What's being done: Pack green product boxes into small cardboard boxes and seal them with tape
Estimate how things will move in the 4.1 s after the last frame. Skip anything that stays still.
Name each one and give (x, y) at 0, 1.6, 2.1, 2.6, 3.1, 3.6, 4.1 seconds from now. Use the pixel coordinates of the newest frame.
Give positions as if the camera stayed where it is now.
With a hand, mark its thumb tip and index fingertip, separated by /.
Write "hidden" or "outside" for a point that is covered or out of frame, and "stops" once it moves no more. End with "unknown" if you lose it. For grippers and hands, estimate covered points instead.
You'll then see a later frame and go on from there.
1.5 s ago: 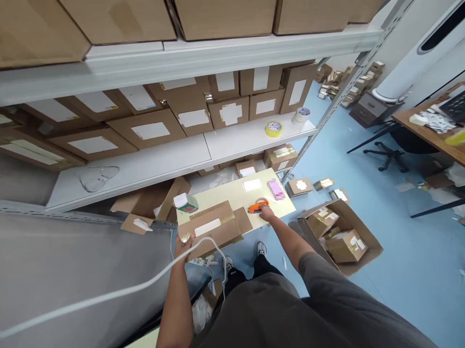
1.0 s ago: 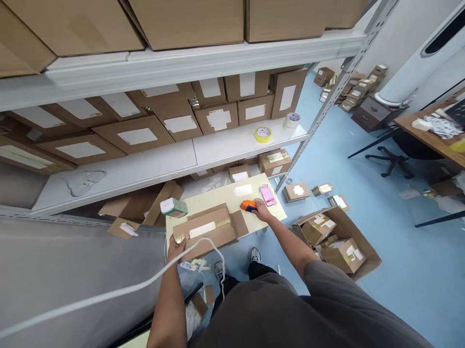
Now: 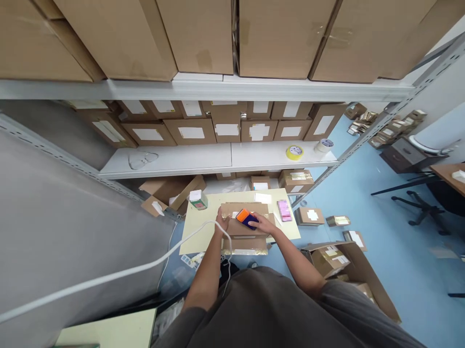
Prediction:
small cardboard box: (245, 228) (248, 229) (247, 229) (247, 228) (246, 227) (246, 225) (232, 229)
orange and blue tape dispenser: (247, 218) (249, 217) (243, 217) (243, 217) (255, 215) (293, 216) (271, 220)
left hand: (233, 215)/(224, 205) (222, 211)/(222, 215) unknown
right hand: (248, 223)/(248, 219) (251, 221)/(253, 220) (244, 220)/(248, 218) (242, 221)/(247, 218) (254, 219)/(259, 216) (294, 221)/(297, 218) (271, 222)/(273, 222)

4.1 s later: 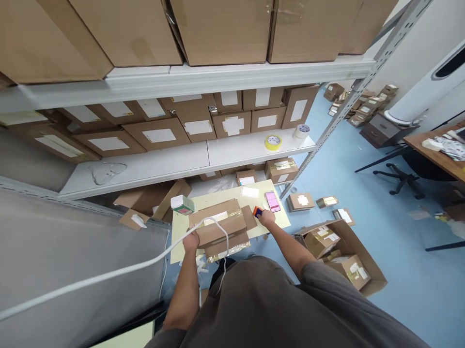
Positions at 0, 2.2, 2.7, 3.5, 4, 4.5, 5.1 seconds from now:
small cardboard box: (220, 228) (214, 214) (224, 208) (222, 212) (221, 216) (218, 218) (222, 215)
right hand: (258, 215)/(261, 214) (234, 224)/(238, 216) unknown

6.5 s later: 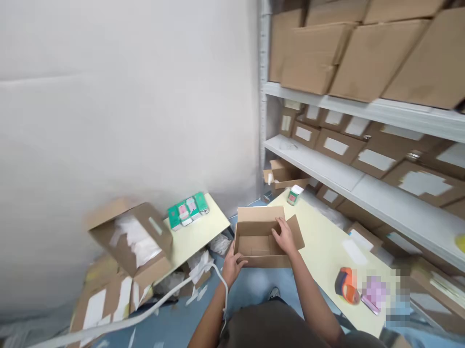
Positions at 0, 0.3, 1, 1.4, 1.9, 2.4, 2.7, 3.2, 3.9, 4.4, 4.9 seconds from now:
small cardboard box: (263, 239) (223, 258) (153, 312) (155, 294) (157, 292) (140, 313) (144, 312) (140, 306) (169, 289) (262, 254) (307, 249)
clear plastic air cushion: hidden hidden hidden hidden (154, 245) (151, 246) (148, 244) (128, 255) (172, 292) (255, 256) (296, 246)
left hand: (244, 262)/(245, 261) (208, 292)/(207, 293) outside (135, 347)/(135, 347) (139, 337)/(139, 339) outside outside outside (149, 335)/(148, 336) (240, 279)/(240, 281) (281, 251)/(281, 254)
right hand: (273, 229)/(274, 218) (228, 243)/(227, 230) (142, 269)/(138, 257) (136, 240)/(134, 225) (148, 254)/(144, 246) (145, 259)/(141, 248) (142, 249)/(144, 250) (119, 258)/(117, 263) (181, 284)/(177, 270) (276, 266)/(276, 249) (323, 267)/(327, 254)

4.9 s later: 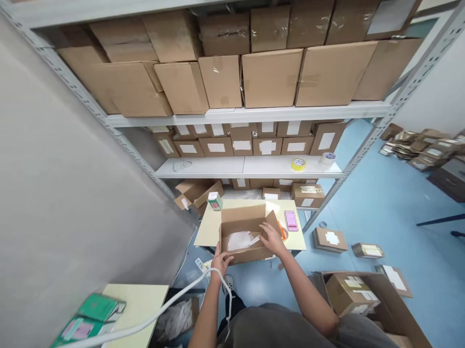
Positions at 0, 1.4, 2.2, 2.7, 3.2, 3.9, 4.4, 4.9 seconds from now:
small cardboard box: (246, 235) (232, 213) (232, 213) (232, 213) (236, 215) (232, 207) (210, 246) outside
green product box: (215, 201) (208, 197) (217, 193) (239, 204) (240, 213) (235, 212) (215, 251) outside
clear plastic air cushion: (241, 240) (235, 215) (235, 215) (235, 215) hidden hidden hidden hidden
left hand: (231, 257)/(232, 259) (207, 202)/(210, 194) (208, 196)/(206, 186) (231, 207)/(225, 197) (227, 230)/(227, 219) (224, 229)/(223, 229) (204, 285)/(208, 285) outside
right hand: (260, 236)/(257, 226) (202, 198)/(204, 192) (231, 192)/(235, 190) (248, 202)/(250, 203) (247, 209)/(250, 204) (242, 212)/(243, 204) (218, 246)/(214, 238) (147, 347)/(139, 341)

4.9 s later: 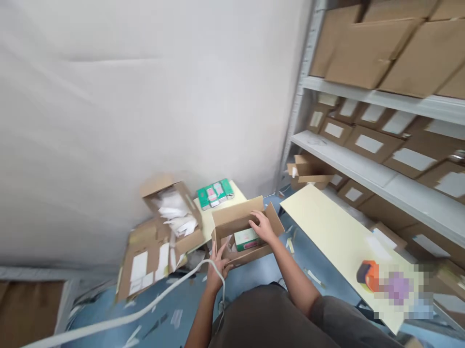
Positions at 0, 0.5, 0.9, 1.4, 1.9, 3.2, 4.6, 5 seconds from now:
small cardboard box: (243, 235) (188, 270) (185, 259) (182, 259) (195, 253) (332, 211) (339, 207) (342, 211)
green product box: (247, 239) (196, 272) (191, 262) (190, 261) (197, 263) (328, 218) hidden hidden
clear plastic air cushion: hidden hidden (175, 214) (162, 217) (198, 258) (330, 218) hidden hidden
left hand: (230, 265)/(231, 268) (174, 310)/(175, 314) (172, 298)/(175, 300) (171, 296)/(174, 298) (184, 290)/(185, 295) (305, 214)/(307, 215) (317, 201)/(324, 191) (339, 194)/(341, 192)
right hand: (250, 221)/(248, 214) (181, 237)/(178, 228) (178, 220)/(175, 214) (171, 216)/(166, 214) (204, 261)/(204, 246) (336, 229)/(339, 223) (347, 233)/(352, 246) (347, 235)/(349, 239)

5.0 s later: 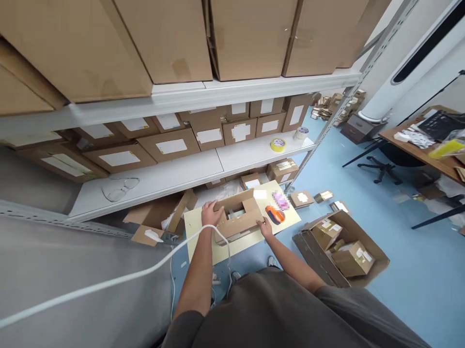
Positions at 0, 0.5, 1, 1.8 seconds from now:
orange and blue tape dispenser: (275, 215) (270, 210) (261, 208) (245, 206)
left hand: (221, 208)/(219, 203) (221, 219)/(211, 218) (220, 218)/(207, 217) (222, 221)/(211, 217)
right hand: (258, 220)/(259, 217) (273, 211)/(273, 204) unknown

